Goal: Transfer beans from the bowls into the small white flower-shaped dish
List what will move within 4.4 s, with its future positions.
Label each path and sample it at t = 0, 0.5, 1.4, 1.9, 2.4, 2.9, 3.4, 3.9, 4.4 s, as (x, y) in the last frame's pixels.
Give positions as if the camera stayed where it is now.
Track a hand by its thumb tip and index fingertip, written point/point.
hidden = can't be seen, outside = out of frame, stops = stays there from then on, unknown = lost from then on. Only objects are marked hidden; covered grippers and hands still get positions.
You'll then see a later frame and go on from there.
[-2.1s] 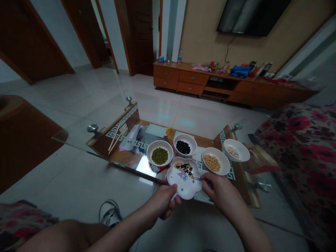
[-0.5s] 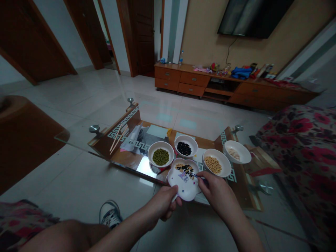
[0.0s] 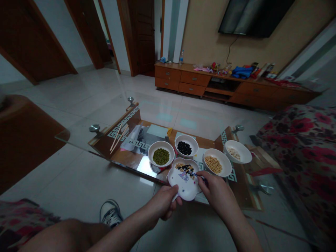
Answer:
purple tweezers: (196, 175) (197, 175) (198, 172) (199, 158) (198, 170) (195, 173) (197, 176) (195, 176) (194, 175)
right hand: (199, 178)/(195, 176) (199, 178)/(195, 176) (199, 175)/(195, 172) (199, 162)/(198, 156) (197, 173)/(194, 169) (196, 176)/(193, 173) (197, 178)/(193, 176) stops

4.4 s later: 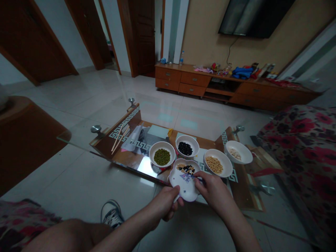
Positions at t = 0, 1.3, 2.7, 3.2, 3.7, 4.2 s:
purple tweezers: (195, 176) (212, 169) (201, 180) (201, 179) stops
right hand: (196, 179)/(193, 177) (214, 174)/(211, 169) (203, 182)/(199, 182) (202, 181)/(198, 180) (201, 181)/(197, 180) (200, 182)/(196, 181)

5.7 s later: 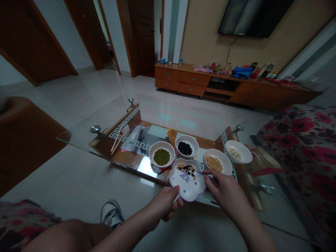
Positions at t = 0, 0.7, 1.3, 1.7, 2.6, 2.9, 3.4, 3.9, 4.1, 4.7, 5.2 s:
purple tweezers: (205, 174) (199, 177) (198, 177) (197, 176) (201, 158) (201, 169) (198, 178) stops
right hand: (206, 177)/(203, 173) (200, 179)/(196, 177) (199, 179)/(195, 178) (199, 179)/(195, 178) (202, 161)/(200, 156) (199, 170)/(196, 166) (200, 179)/(197, 177) (199, 179)/(196, 177) stops

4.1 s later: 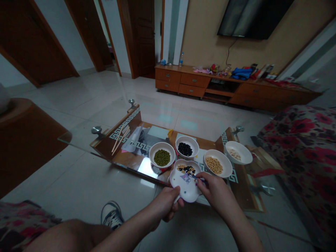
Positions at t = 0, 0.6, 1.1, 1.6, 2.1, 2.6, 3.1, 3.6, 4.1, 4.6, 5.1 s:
purple tweezers: (196, 177) (197, 178) (197, 177) (196, 177) (198, 178) (198, 177) (201, 162) (202, 167) (196, 177) (194, 175) (193, 175)
right hand: (198, 180)/(196, 178) (198, 179)/(195, 178) (198, 179)/(195, 176) (197, 180)/(194, 178) (198, 180)/(195, 178) (198, 180)/(195, 178) (200, 166)/(196, 161) (201, 171)/(199, 168) (196, 179)/(196, 179) (195, 178)/(194, 177) (194, 178)/(193, 177)

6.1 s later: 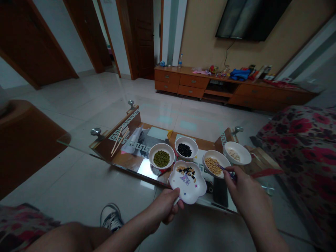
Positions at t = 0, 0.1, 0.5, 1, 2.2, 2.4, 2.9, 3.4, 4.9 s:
purple tweezers: (223, 169) (219, 171) (199, 179) stops
right hand: (224, 173)/(226, 172) (219, 174)/(219, 173) (200, 181)/(199, 181) (200, 180)/(199, 180) (199, 180)/(198, 179) (199, 180)/(198, 179) (199, 179)/(197, 179) (200, 178)/(198, 178) (201, 178)/(200, 179)

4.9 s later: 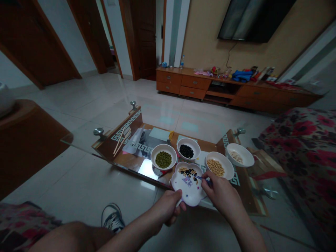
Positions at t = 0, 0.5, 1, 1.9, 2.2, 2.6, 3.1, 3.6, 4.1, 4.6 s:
purple tweezers: (202, 178) (202, 178) (202, 178) (202, 168) (202, 160) (205, 171) (207, 186) (204, 183) (203, 182) (200, 181)
right hand: (203, 180)/(203, 180) (202, 180)/(201, 179) (202, 180)/(200, 179) (203, 171)/(201, 169) (203, 165)/(201, 162) (206, 173)/(205, 172) (209, 187)/(208, 189) (205, 184)/(203, 185) (204, 183)/(203, 185) (201, 183)/(199, 182)

